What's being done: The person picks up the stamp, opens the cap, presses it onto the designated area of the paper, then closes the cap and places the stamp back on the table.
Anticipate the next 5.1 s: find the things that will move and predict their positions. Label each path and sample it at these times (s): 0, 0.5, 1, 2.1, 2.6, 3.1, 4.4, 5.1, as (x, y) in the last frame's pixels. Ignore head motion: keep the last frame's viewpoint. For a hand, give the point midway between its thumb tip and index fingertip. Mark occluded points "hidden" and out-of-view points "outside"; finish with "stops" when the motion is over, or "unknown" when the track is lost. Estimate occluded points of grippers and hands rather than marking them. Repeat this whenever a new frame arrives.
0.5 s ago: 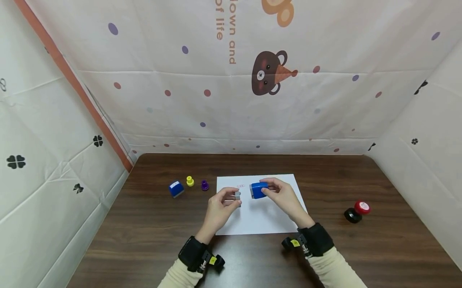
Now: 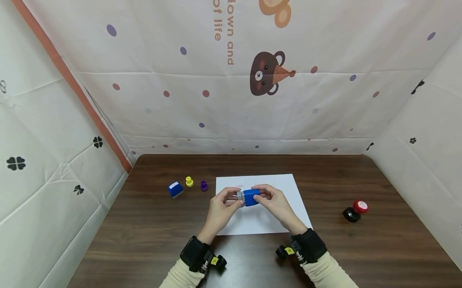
blue rectangular stamp: (250, 198) (249, 198) (248, 198) (244, 200) (243, 200) (228, 199) (191, 194) (193, 195)
left hand: (243, 197) (244, 198) (243, 199) (243, 200) (244, 200) (229, 200) (189, 197) (192, 188)
right hand: (255, 194) (253, 195) (253, 195) (246, 199) (243, 198) (253, 197) (317, 196) (345, 198)

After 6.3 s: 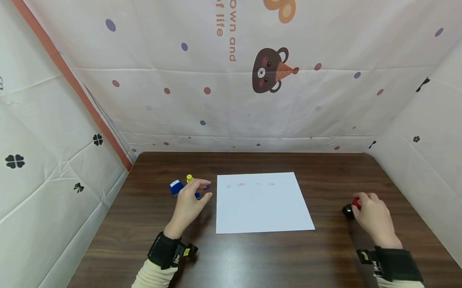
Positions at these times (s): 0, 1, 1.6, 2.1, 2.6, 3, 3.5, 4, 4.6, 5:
round stamp with red handle: (354, 206) (285, 185) (263, 193) (262, 195) (260, 199) (258, 199) (258, 201) (257, 202) (257, 200) (264, 193)
black round stamp cap: (347, 212) (272, 186) (249, 194) (248, 196) (245, 201) (244, 202) (244, 203) (242, 203) (242, 201) (236, 198)
left hand: (211, 190) (237, 192) (252, 195) (251, 198) (249, 203) (248, 205) (248, 206) (246, 206) (248, 204) (237, 200)
right hand: (360, 205) (294, 186) (269, 193) (267, 194) (264, 199) (263, 198) (263, 200) (262, 201) (263, 199) (276, 192)

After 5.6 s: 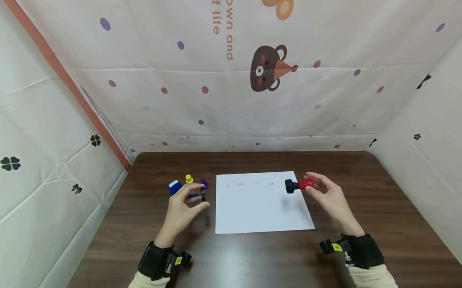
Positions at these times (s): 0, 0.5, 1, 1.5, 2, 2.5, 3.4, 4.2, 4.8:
round stamp with red handle: (299, 185) (298, 175) (292, 175) stops
black round stamp cap: (204, 194) (201, 200) (204, 201) (206, 202) (208, 203) (210, 203) (210, 204) (211, 203) (216, 204)
left hand: (206, 197) (205, 202) (207, 204) (209, 205) (211, 205) (213, 206) (213, 207) (213, 206) (220, 207)
right hand: (309, 182) (303, 174) (294, 172) (291, 173) (290, 174) (290, 174) (289, 176) (289, 175) (291, 173)

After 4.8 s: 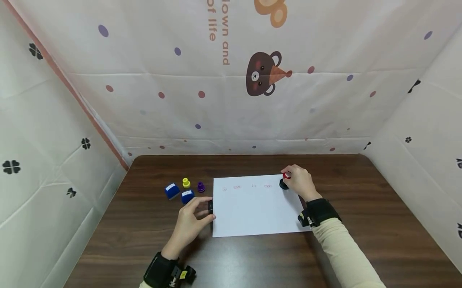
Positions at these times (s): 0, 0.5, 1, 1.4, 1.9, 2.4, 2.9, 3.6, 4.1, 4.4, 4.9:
round stamp with red handle: (286, 179) (285, 178) (288, 179) (295, 174) (273, 191) (256, 204) (253, 205) (252, 206) (252, 205) (246, 204) (244, 205)
black round stamp cap: (210, 207) (209, 207) (207, 206) (213, 208) (232, 203) (241, 207) (239, 207) (239, 207) (238, 206) (234, 209) (235, 212)
left hand: (214, 210) (212, 210) (211, 209) (217, 211) (236, 207) (245, 209) (244, 209) (243, 211) (243, 209) (244, 208) (247, 207)
right hand: (286, 177) (286, 177) (289, 176) (301, 172) (282, 189) (265, 201) (262, 202) (259, 204) (260, 203) (252, 203) (243, 203)

